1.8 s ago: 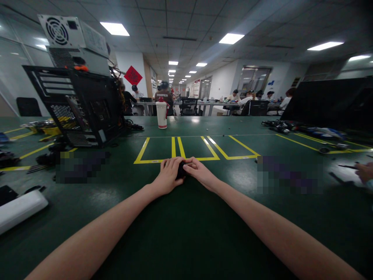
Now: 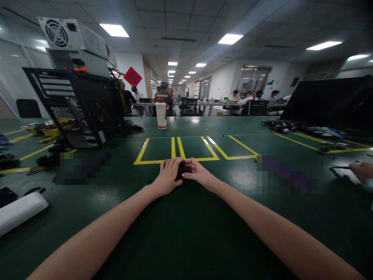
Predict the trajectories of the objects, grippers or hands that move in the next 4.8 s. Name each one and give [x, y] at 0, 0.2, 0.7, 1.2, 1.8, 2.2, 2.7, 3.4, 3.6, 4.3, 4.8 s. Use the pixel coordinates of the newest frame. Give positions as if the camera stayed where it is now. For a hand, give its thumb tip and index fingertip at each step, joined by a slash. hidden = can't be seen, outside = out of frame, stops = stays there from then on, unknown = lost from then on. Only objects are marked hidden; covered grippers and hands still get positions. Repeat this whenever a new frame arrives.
small black cylindrical device: [181, 170] [181, 170] [180, 170] [181, 170] [181, 170] [181, 170] [178, 174] [168, 179] [171, 181] [176, 183] [174, 185]
left hand: [180, 178]/[185, 162] [182, 178]/[185, 162] [181, 178]/[186, 162] [181, 178]/[186, 161] [181, 178]/[185, 161] [182, 178]/[185, 161] [178, 183]/[183, 164] [167, 191]/[173, 168] [169, 192]/[175, 168] [172, 192]/[178, 173] [169, 195]/[179, 173]
right hand: [183, 175]/[183, 164] [184, 169]/[184, 164] [183, 175]/[184, 164] [183, 171]/[183, 164] [183, 172]/[183, 164] [183, 168]/[183, 163] [180, 175]/[181, 168] [168, 181]/[169, 173] [172, 176]/[171, 173] [178, 188]/[175, 173] [175, 184]/[174, 174]

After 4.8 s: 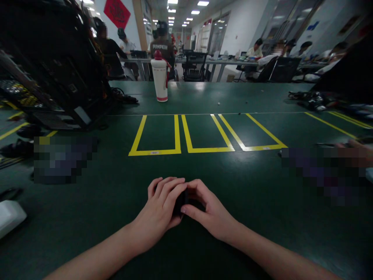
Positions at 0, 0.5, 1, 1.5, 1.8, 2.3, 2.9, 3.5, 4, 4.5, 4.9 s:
small black cylindrical device: [181, 202] [178, 205] [180, 213] [180, 217] [180, 217] [180, 212] [180, 212] [181, 214] [181, 213] [181, 214] [181, 216]
left hand: [174, 207]/[186, 184] [178, 211]/[186, 189] [182, 215]/[189, 193] [182, 222]/[191, 200] [182, 222]/[189, 199] [182, 218]/[188, 195] [182, 217]/[188, 196] [182, 219]/[190, 197] [182, 218]/[189, 197] [182, 218]/[189, 197] [179, 217]/[189, 197]
right hand: [183, 208]/[180, 190] [182, 212]/[180, 193] [186, 214]/[185, 200] [188, 232]/[185, 210] [186, 229]/[183, 203] [185, 219]/[182, 200] [186, 220]/[183, 200] [187, 227]/[186, 203] [187, 219]/[185, 198] [187, 224]/[185, 204] [187, 238]/[187, 212]

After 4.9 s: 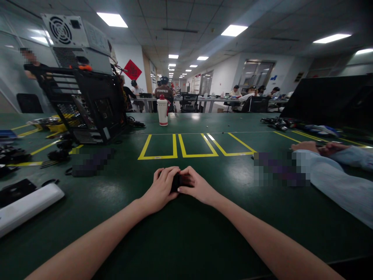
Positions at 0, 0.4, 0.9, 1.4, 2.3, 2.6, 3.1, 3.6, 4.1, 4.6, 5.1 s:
right hand: [179, 188]/[180, 176] [179, 184]/[179, 173] [180, 181]/[180, 174] [180, 182]/[179, 177] [180, 191]/[180, 177] [180, 182]/[179, 173] [180, 180]/[179, 173] [180, 179]/[179, 172] [180, 180]/[181, 174] [181, 181]/[181, 175] [181, 188]/[182, 178]

